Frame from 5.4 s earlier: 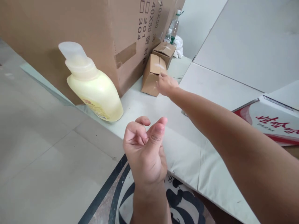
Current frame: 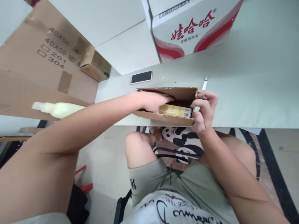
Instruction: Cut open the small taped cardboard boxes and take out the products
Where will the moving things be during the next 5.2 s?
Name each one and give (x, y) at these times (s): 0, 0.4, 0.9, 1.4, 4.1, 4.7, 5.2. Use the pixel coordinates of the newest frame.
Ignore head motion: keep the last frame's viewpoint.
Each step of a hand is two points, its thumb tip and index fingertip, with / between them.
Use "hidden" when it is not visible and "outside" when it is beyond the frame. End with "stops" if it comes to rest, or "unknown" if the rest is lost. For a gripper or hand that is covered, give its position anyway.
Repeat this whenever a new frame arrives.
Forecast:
small brown cardboard box: (169, 107) (172, 102) (172, 99) (173, 96) hidden hidden (255, 11)
yellow snack box: (175, 111) (165, 89) (157, 110) (167, 19) (156, 44) hidden hidden
left hand: (161, 114)/(175, 104) (148, 88)/(152, 79) (131, 78)/(110, 72) (158, 23)/(161, 31) (124, 87)/(127, 86) (135, 83)/(133, 92) (116, 91)/(116, 101)
right hand: (196, 113)/(190, 107) (195, 107)/(189, 103) (192, 138)/(192, 96) (175, 11)/(177, 9) unknown

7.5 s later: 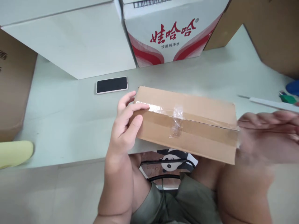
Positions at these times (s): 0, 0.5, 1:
white utility knife: (271, 104) (260, 120) (243, 145)
taped cardboard box with green print: (186, 123) (195, 130) (196, 130)
left hand: (142, 116)/(148, 110) (161, 132)/(163, 123) (162, 133)/(162, 123)

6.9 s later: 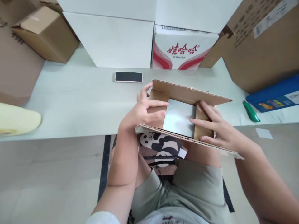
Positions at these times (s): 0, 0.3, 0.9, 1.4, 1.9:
taped cardboard box with green print: (185, 117) (179, 117) (187, 115) (182, 115) (175, 115)
light blue product box: (180, 118) (180, 118) (180, 118) (178, 123) (183, 112)
left hand: (166, 118)/(164, 107) (162, 111)/(155, 111) (160, 109)/(157, 112) (151, 106)/(144, 109) (154, 109)/(150, 112)
right hand: (198, 137)/(189, 121) (194, 137)/(187, 126) (239, 121)/(227, 123) (159, 117)/(151, 117) (168, 122)/(178, 114)

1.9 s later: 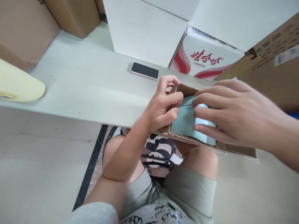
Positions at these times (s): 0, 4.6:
taped cardboard box with green print: (201, 121) (210, 94)
left hand: (179, 110)/(172, 112) (183, 95)/(180, 99)
right hand: (192, 126)/(199, 121) (244, 83)/(223, 82)

